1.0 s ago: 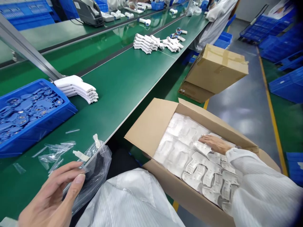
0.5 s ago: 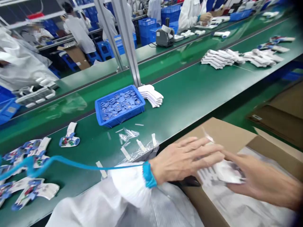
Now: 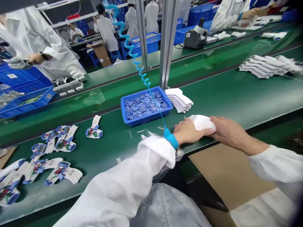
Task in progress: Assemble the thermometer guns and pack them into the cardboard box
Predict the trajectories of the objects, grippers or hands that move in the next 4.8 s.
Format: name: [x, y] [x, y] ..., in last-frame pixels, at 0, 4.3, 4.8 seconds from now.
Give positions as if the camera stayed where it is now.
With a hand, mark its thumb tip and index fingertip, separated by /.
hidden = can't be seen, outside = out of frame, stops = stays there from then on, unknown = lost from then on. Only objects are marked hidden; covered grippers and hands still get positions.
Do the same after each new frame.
stack of white thermometer shells: [201, 124] [186, 118] [186, 118]
right hand: [209, 131]/[210, 127] outside outside

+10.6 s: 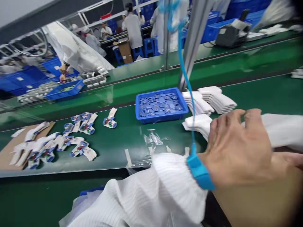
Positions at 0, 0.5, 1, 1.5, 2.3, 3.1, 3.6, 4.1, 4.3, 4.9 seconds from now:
stack of white thermometer shells: [280, 131] [246, 126] [207, 120] [207, 120] hidden hidden hidden hidden hidden hidden
thermometer body with electronics and display: [110, 119] [107, 120] [100, 120] [126, 144] [128, 134] [124, 134] [124, 134] [124, 145] [123, 150] [118, 144]
single white thermometer cover shell: hidden hidden hidden hidden hidden hidden [132, 140] [131, 151] [129, 156] [124, 148]
left hand: [296, 158]/[252, 117] [115, 113]/[111, 113] [100, 121]/[109, 125] [137, 147]/[136, 143] [131, 134]/[131, 136] [126, 132]/[132, 135] [130, 138]/[133, 137] [129, 154]/[126, 138] [123, 161]/[125, 143] [124, 151]/[122, 148]

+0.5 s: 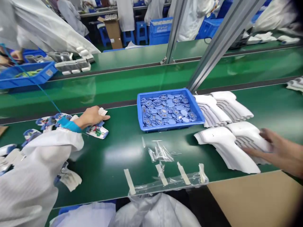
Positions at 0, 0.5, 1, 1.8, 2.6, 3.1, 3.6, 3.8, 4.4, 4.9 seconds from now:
stack of white thermometer shells: [272, 144] [243, 142] [243, 142] hidden hidden hidden hidden hidden hidden hidden
thermometer body with electronics and display: [98, 127] [92, 150] [141, 187] [137, 159] [134, 164] [133, 164] [132, 181] [131, 188] [121, 175] [93, 186]
single white thermometer cover shell: hidden hidden hidden hidden hidden [140, 164] [140, 181] [137, 190] [128, 174] [115, 175]
left hand: [109, 116]/[103, 116] [90, 141]/[104, 143] [153, 182]/[148, 172] [137, 155]/[135, 154] [132, 154]/[138, 154] [138, 163]/[139, 156] [135, 184]/[129, 158] [127, 193]/[128, 165] [129, 181]/[123, 172] [125, 177]/[123, 169]

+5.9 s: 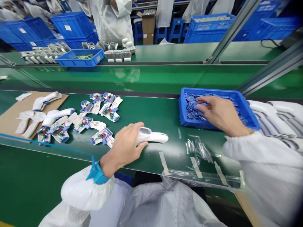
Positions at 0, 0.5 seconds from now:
thermometer body with electronics and display: [151, 136] [162, 131]
single white thermometer cover shell: [151, 138] [162, 132]
left hand: [148, 141]/[147, 130] [170, 131]/[165, 131]
right hand: [193, 105]/[192, 103] [199, 107]/[197, 109]

